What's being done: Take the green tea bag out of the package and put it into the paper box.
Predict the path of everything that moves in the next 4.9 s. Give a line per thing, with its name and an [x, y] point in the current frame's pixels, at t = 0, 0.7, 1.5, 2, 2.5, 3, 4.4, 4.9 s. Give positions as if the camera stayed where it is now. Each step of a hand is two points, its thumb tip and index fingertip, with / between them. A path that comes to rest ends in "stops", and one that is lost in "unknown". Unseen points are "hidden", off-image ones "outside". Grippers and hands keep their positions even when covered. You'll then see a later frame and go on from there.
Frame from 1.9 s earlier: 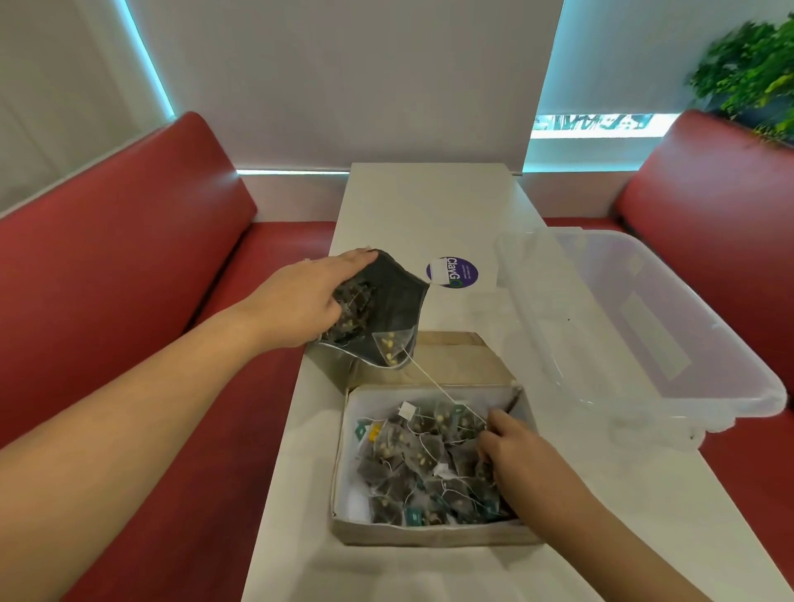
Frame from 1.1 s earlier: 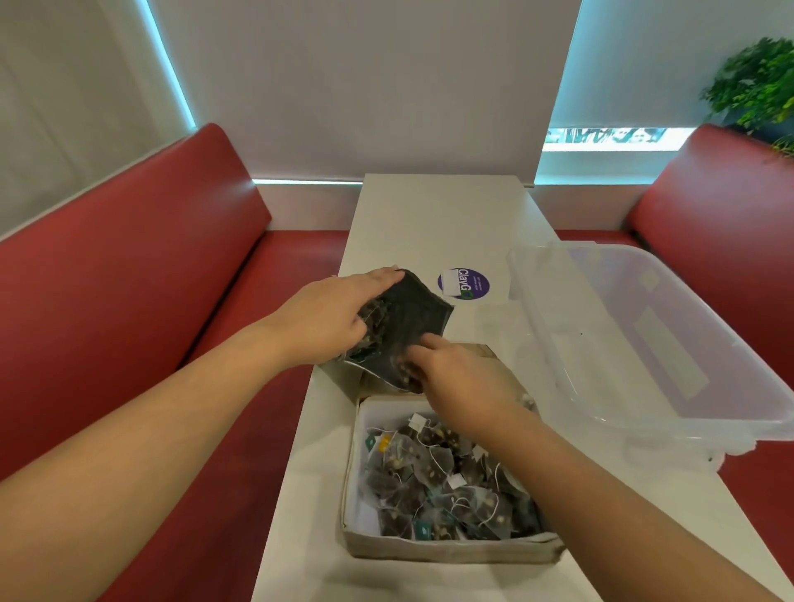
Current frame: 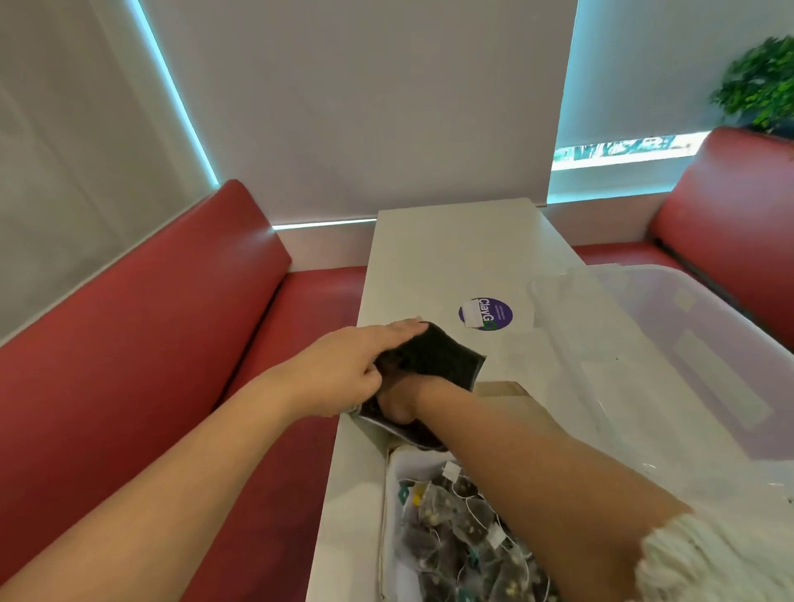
green tea foil pouch: [428, 366] [390, 341] [399, 371] [401, 379] [414, 364] [398, 369] [404, 383] [407, 387]
handful of pyramid tea bags: hidden [370, 381] [435, 539] [434, 544] hidden hidden hidden hidden
handful of pyramid tea bags: hidden hidden hidden hidden hidden hidden [473, 488] [443, 488]
left hand: [369, 368]/[428, 317] [341, 350]/[392, 292] [356, 361]/[396, 303] [355, 372]/[399, 315] [360, 366]/[415, 310] [345, 374]/[404, 320] [355, 376]/[403, 319] [356, 379]/[406, 323]
right hand: [379, 404]/[369, 382] [390, 378]/[384, 377] [453, 533]/[432, 521] [442, 483]/[420, 464] [374, 391]/[371, 368] [381, 394]/[379, 394] [484, 516]/[483, 520] [444, 515]/[439, 497]

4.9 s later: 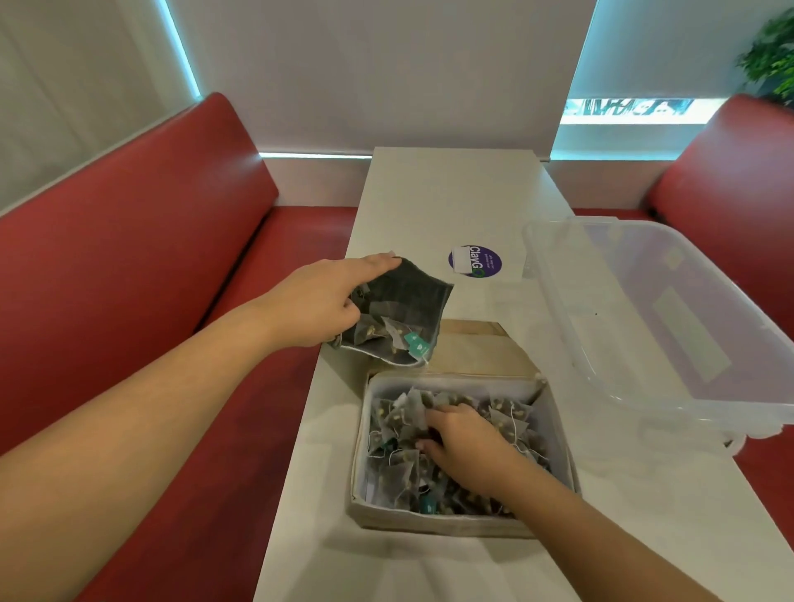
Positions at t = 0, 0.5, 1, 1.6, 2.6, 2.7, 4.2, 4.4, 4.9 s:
green tea foil pouch: [395, 314] [404, 301] [392, 304] [398, 316] [394, 294] [380, 288] [385, 275] [379, 273] [389, 300]
handful of pyramid tea bags: [390, 333] [370, 337] [381, 349] [414, 450] hidden hidden hidden hidden hidden
handful of pyramid tea bags: hidden hidden hidden hidden hidden hidden hidden [354, 313] [458, 362]
left hand: [344, 302]/[400, 250] [357, 304]/[410, 254] [350, 301]/[407, 251] [349, 305]/[404, 254] [334, 298]/[402, 245] [314, 284]/[384, 234] [324, 276]/[384, 226] [332, 278]/[388, 227] [342, 287]/[395, 235]
right hand: [418, 438]/[415, 423] [393, 358]/[361, 312] [397, 361]/[396, 350] [418, 457]/[399, 448] [338, 335]/[333, 310] [328, 332]/[332, 300] [342, 307]/[341, 301] [363, 315]/[359, 313] [471, 388]/[455, 381]

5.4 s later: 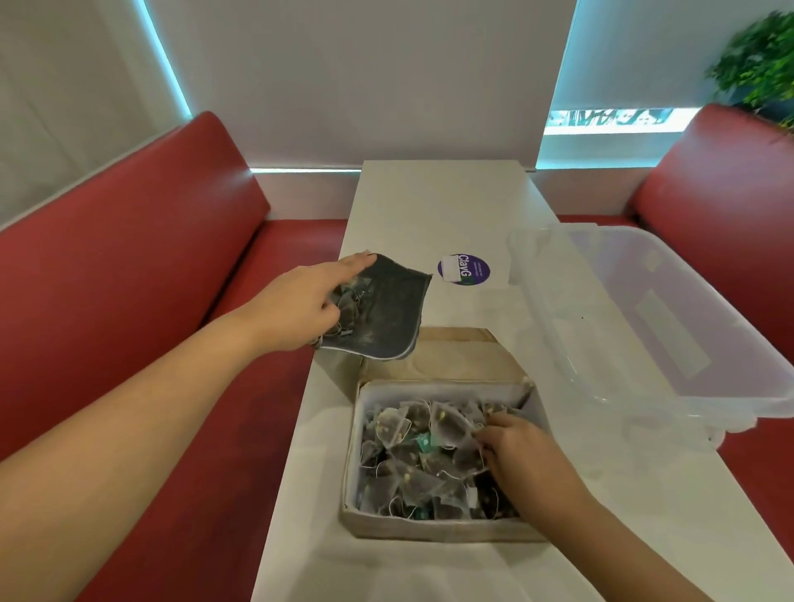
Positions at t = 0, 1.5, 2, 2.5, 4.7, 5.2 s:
green tea foil pouch: [376, 313] [375, 291] [365, 287] [362, 293] [387, 305] [379, 285]
left hand: [329, 306]/[378, 250] [317, 278]/[372, 244] [312, 276]/[364, 242] [315, 281]/[366, 245] [331, 294]/[385, 257] [330, 273]/[387, 238]
right hand: [486, 453]/[473, 455] [323, 339]/[321, 323] [326, 327]/[327, 324] [367, 328]/[352, 312] [350, 344]/[348, 332] unknown

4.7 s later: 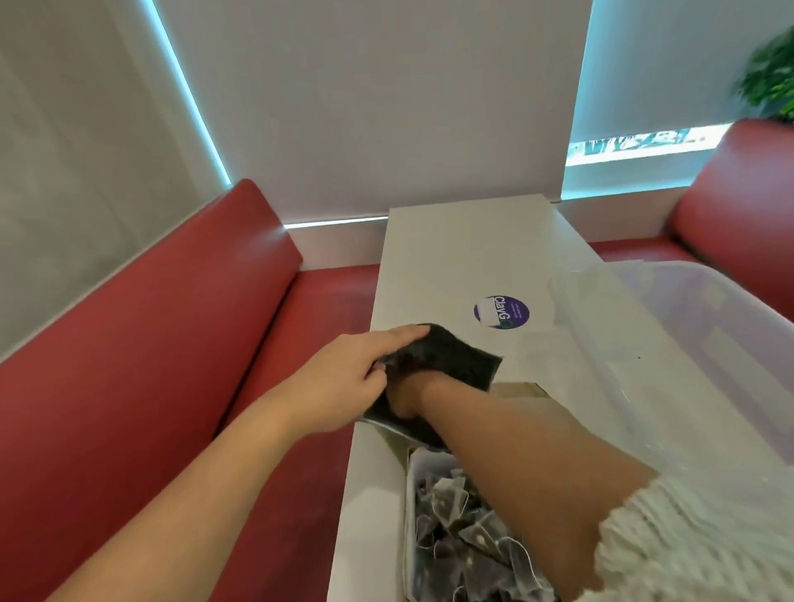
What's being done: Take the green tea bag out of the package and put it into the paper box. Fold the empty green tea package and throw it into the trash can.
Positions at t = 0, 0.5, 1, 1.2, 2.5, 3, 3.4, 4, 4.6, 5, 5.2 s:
green tea foil pouch: [434, 370] [425, 349] [422, 355] [428, 369] [428, 390] [425, 390] [396, 383] [351, 348] [438, 278] [533, 256] [548, 255]
left hand: [376, 362]/[429, 320] [374, 339]/[430, 301] [370, 346]/[424, 309] [372, 359]/[426, 321] [377, 378]/[420, 333] [373, 377]/[421, 329] [324, 360]/[388, 314] [194, 216]/[222, 159] [344, 368]/[350, 384] [427, 366]/[428, 400] [445, 369]/[450, 380]

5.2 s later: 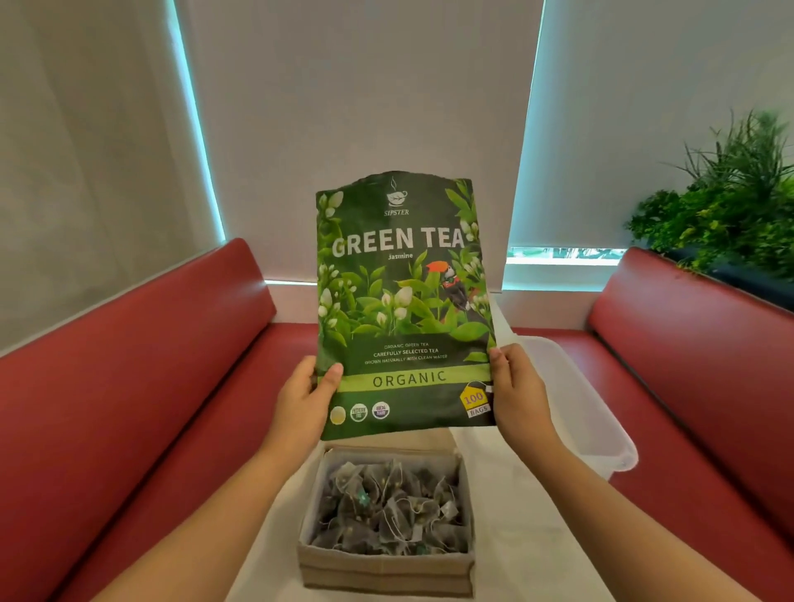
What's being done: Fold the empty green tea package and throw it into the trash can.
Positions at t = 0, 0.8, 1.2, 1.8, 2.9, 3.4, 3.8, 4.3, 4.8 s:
green tea foil pouch: [401, 308] [405, 356] [425, 376] [453, 409] [434, 543] [193, 592] outside outside outside
left hand: [339, 364]/[342, 373] [341, 362]/[364, 372] [354, 377]/[373, 371] [369, 376]/[389, 375] [434, 424]/[420, 401] [165, 470]/[156, 460] outside outside outside
right hand: [492, 349]/[489, 370] [545, 356]/[532, 348] [517, 367]/[511, 350] [534, 383]/[529, 375] [508, 482]/[477, 387] [258, 508]/[259, 476] outside outside outside

